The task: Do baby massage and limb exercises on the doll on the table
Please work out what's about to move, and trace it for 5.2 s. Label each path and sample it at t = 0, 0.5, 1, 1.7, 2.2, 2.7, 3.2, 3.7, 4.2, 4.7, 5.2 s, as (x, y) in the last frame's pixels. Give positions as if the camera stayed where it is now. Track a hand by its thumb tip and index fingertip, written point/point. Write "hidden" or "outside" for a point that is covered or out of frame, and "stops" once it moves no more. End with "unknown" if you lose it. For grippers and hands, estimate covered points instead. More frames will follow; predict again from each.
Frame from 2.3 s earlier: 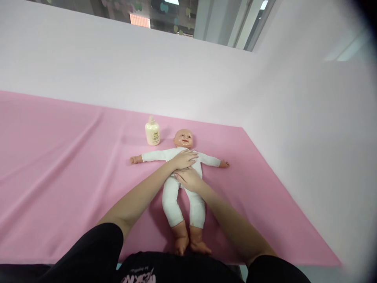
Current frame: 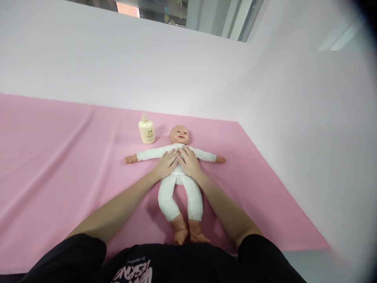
left hand: (178, 161)/(180, 152) (165, 152)/(165, 147) (172, 156)/(174, 149) (176, 161)/(179, 153) (201, 216)/(207, 212) (191, 170)/(198, 168) (177, 159)/(180, 151) (171, 155)/(172, 147) (156, 150)/(156, 149) (141, 147)/(140, 148) unknown
right hand: (179, 158)/(179, 149) (198, 152)/(199, 148) (171, 169)/(171, 157) (154, 218)/(149, 212) (179, 163)/(172, 160) (175, 168)/(171, 158) (178, 163)/(183, 152) (184, 156)/(186, 146) (204, 152)/(203, 153) (216, 151)/(217, 149) (220, 150)/(222, 147)

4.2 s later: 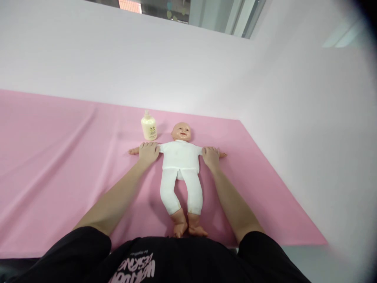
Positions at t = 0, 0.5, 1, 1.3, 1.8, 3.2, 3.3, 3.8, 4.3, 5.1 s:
left hand: (158, 147)/(158, 146) (143, 143)/(142, 145) unknown
right hand: (205, 149)/(204, 150) (217, 148)/(218, 146) (221, 147)/(223, 145) (219, 145)/(222, 147) (225, 147)/(226, 148) (222, 143)/(224, 142) (214, 143)/(217, 138) (200, 147)/(199, 139) (221, 144)/(225, 142) (190, 154)/(184, 149)

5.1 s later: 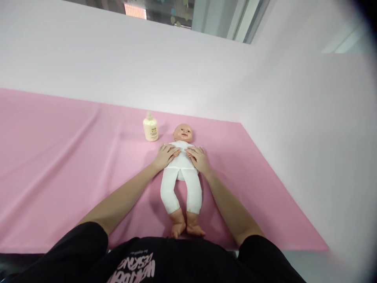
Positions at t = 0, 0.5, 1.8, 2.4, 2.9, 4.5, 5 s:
left hand: (176, 155)/(180, 149) (177, 156)/(179, 151) (147, 138)/(145, 136) (173, 151)/(175, 145) (142, 140)/(141, 138) (158, 141)/(158, 136) (167, 146)/(168, 140)
right hand: (190, 155)/(184, 150) (190, 156)/(185, 151) (217, 146)/(222, 142) (193, 153)/(190, 145) (223, 148)/(224, 144) (203, 148)/(206, 139) (200, 148)/(202, 139)

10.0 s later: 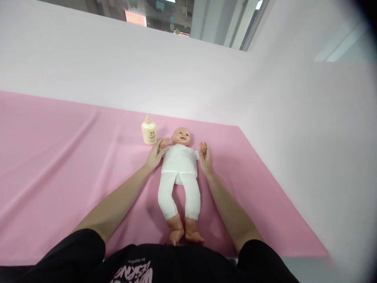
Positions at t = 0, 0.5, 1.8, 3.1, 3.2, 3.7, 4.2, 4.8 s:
left hand: (164, 148)/(163, 139) (144, 142)/(143, 139) (147, 142)/(145, 139) (147, 142)/(146, 141) (154, 144)/(153, 140) (167, 152)/(167, 143) (149, 142)/(148, 142) (169, 152)/(170, 145)
right hand: (201, 151)/(204, 142) (219, 150)/(223, 146) (216, 149)/(221, 144) unknown

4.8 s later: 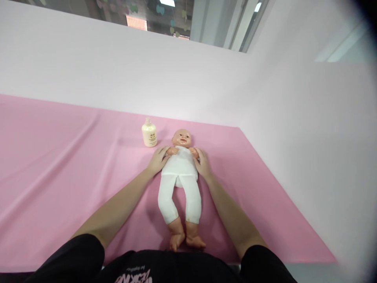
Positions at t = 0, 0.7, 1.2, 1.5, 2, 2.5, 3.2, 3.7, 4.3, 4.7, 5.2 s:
left hand: (170, 155)/(170, 147) (155, 145)/(154, 141) (173, 157)/(177, 151) (174, 157)/(177, 151) (169, 142)/(167, 134) (170, 141)/(167, 137) (172, 161)/(174, 155) (173, 160)/(176, 154) (169, 143)/(168, 139) (169, 143)/(168, 139) (168, 163)/(170, 156)
right hand: (195, 157)/(195, 147) (209, 151)/(211, 145) (188, 159)/(186, 152) (188, 159)/(186, 152) (199, 145)/(204, 137) (196, 143)/(195, 142) (197, 162)/(194, 154) (195, 164)/(190, 157) (196, 143)/(196, 138) (195, 144)/(195, 139) (196, 163)/(196, 151)

